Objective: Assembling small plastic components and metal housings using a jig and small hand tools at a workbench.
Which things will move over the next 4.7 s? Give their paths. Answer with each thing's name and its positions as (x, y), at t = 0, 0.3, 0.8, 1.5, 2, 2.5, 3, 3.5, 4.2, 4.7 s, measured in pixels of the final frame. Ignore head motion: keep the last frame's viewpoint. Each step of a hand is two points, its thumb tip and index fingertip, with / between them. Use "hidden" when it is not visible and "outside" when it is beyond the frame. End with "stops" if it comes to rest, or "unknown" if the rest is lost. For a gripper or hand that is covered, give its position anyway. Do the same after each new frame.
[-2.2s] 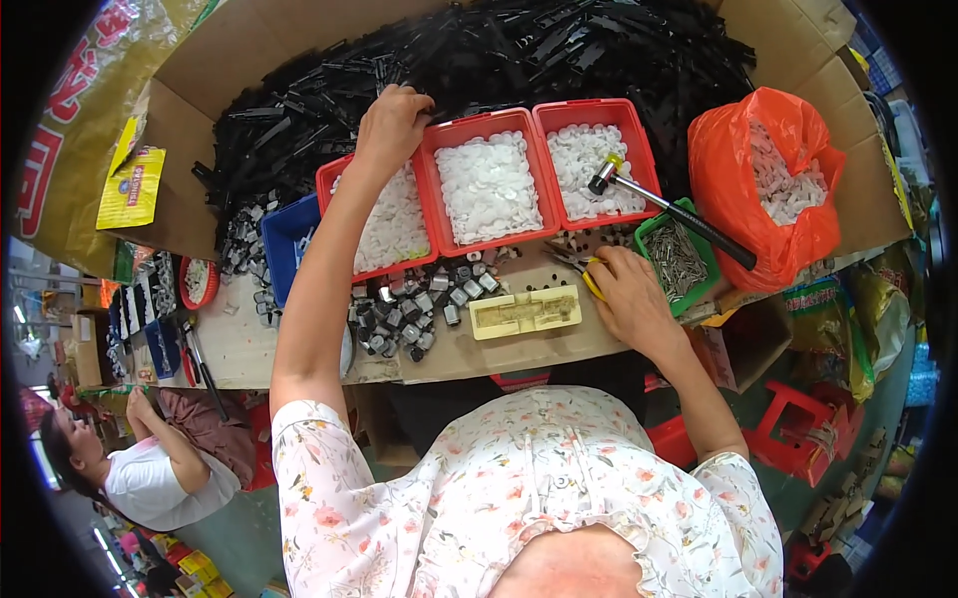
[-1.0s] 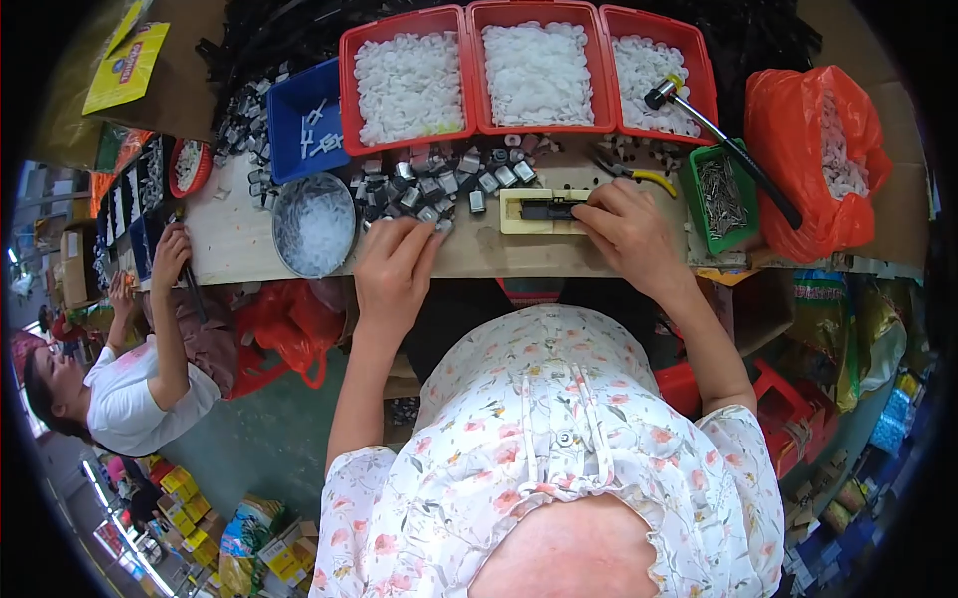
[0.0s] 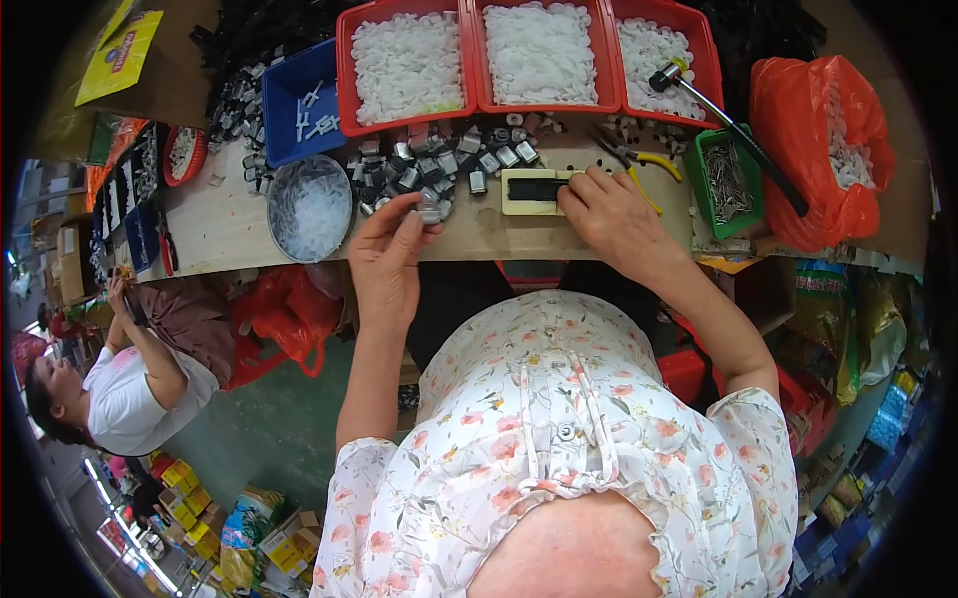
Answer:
small silver motor housing: (430, 214) (501, 213) (527, 207) (523, 188) (531, 192) (529, 191) (527, 190) (524, 189) (524, 189) hidden
small white plastic gear: hidden hidden hidden hidden hidden hidden hidden hidden (451, 69) (561, 184)
thin metal axle pin: hidden hidden hidden hidden hidden hidden hidden hidden (718, 178) (581, 178)
left hand: (416, 220)/(412, 195) (478, 214)/(483, 187) (506, 194)/(513, 189) (512, 204)/(505, 184) (515, 209)/(523, 185) (507, 213)/(527, 185) (506, 215)/(525, 187) (446, 107)/(446, 94) (452, 81)/(447, 68) (544, 167)/(550, 171)
right hand: (581, 218)/(566, 192) (537, 230)/(531, 191) (541, 224)/(536, 188) (536, 202)/(532, 173) (539, 205)/(531, 175) (542, 204)/(538, 176) (546, 201)/(545, 177) (726, 184)/(730, 177) (719, 171)/(720, 171) (593, 168)/(592, 166)

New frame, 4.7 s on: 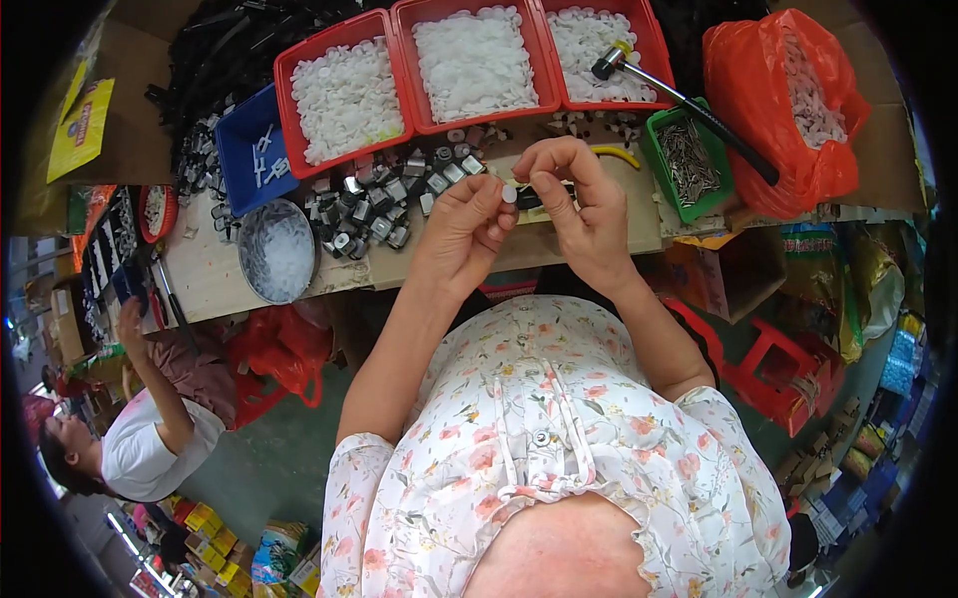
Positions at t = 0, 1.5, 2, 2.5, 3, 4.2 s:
small white plastic gear: (509, 193) (498, 214) (487, 201) (487, 199) (497, 200) (497, 201)
thin metal axle pin: (524, 185) (503, 212) (496, 201) stops
left hand: (488, 179)/(496, 182) (510, 226)/(496, 200) (494, 237)/(491, 210) (499, 235)/(497, 208) (503, 236)/(500, 207) (513, 94)/(513, 86)
right hand: (534, 173)/(535, 171) (513, 213)/(513, 202) (510, 198)/(508, 186) (511, 196)/(509, 184) (517, 195)/(512, 183) (674, 153)/(677, 148)

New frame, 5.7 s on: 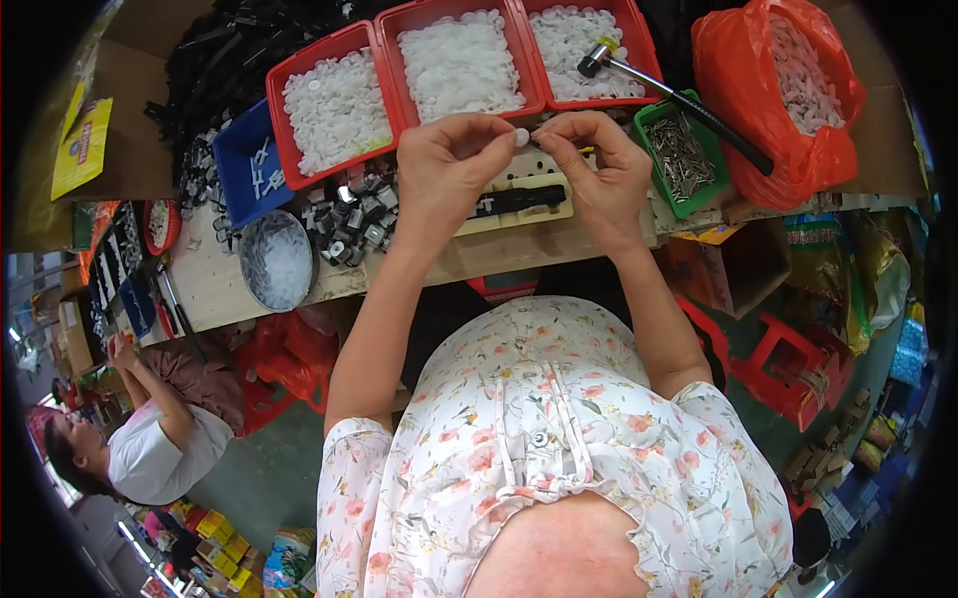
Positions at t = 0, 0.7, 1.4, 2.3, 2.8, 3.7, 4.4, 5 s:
small white plastic gear: (521, 138) (518, 160) (504, 185) (494, 200) (492, 202) stops
thin metal axle pin: (534, 138) (522, 160) (507, 186) (497, 200) hidden hidden hidden hidden
left hand: (512, 135)/(509, 130) (503, 166)/(504, 154) (500, 215)/(490, 181) (490, 236)/(491, 214) (501, 223)/(500, 201) (549, 70)/(552, 71) (552, 72)/(555, 72) (550, 64)/(552, 62)
right hand: (545, 139)/(547, 133) (527, 168)/(533, 154) (522, 203)/(516, 191) (520, 216)/(511, 205) (669, 153)/(671, 139) (673, 152)/(677, 145) (671, 148)/(675, 143) (663, 147)/(666, 143)

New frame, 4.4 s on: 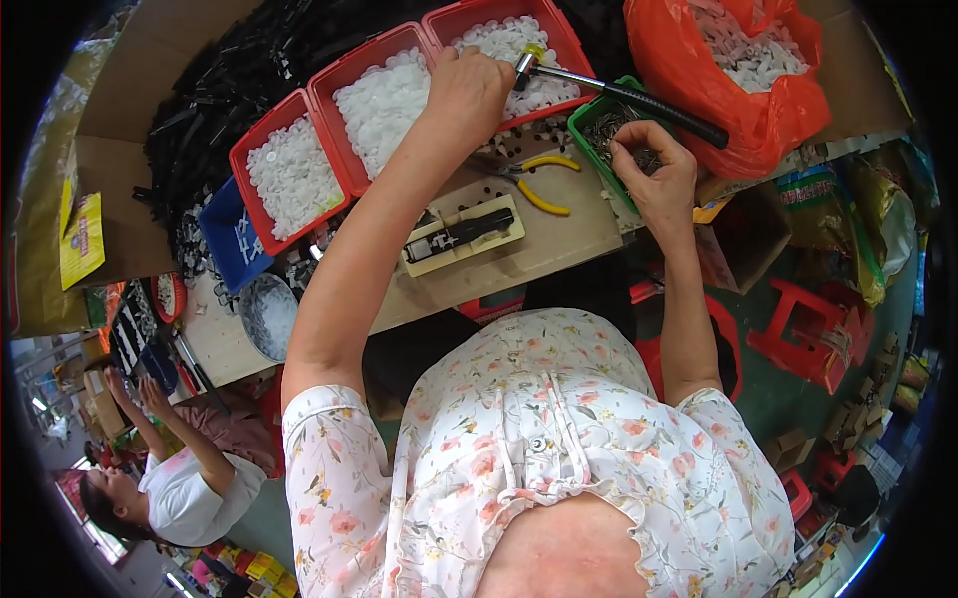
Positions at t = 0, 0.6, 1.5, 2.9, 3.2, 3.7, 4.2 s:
small white plastic gear: hidden hidden (505, 172) (472, 214) (462, 227) (451, 234) (454, 233)
thin metal axle pin: (612, 142) (601, 142) (513, 173) (480, 208) (464, 219) (456, 228) (457, 229)
left hand: (488, 93)/(491, 92) (484, 85)/(485, 83) (503, 161)/(501, 156) (485, 228)/(473, 201) (457, 251)/(437, 221) (470, 264)/(464, 244) (466, 264)/(463, 242)
right hand: (618, 143)/(621, 137) (606, 145)/(609, 140) (524, 181)/(521, 167) (496, 216)/(491, 205) (485, 228)/(480, 217) (478, 233)/(474, 224) (480, 233)/(468, 218)

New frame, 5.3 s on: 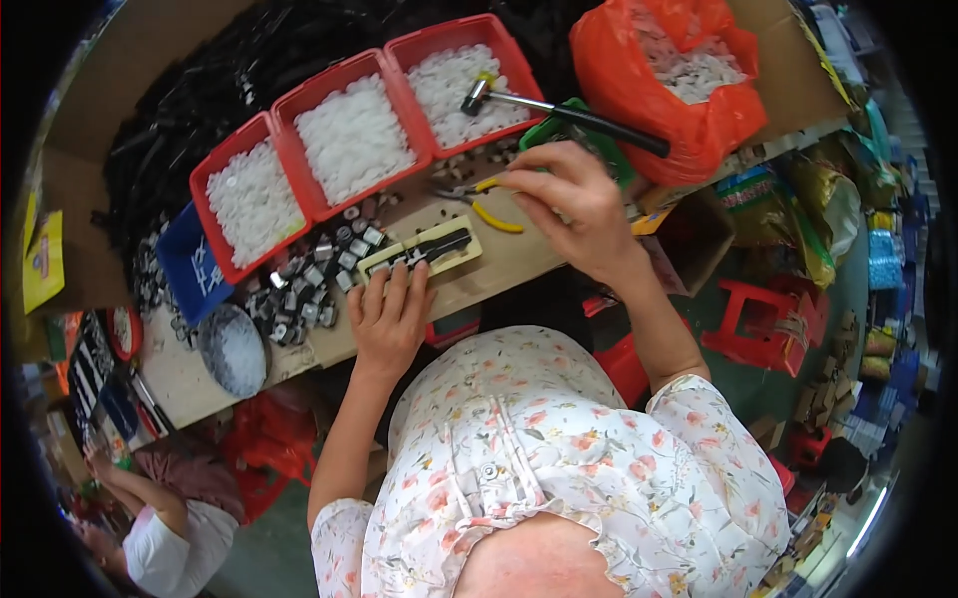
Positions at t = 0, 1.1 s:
left hand: (424, 292)/(422, 266) (259, 277)/(246, 264)
right hand: (527, 194)/(513, 176) (691, 59)/(681, 39)

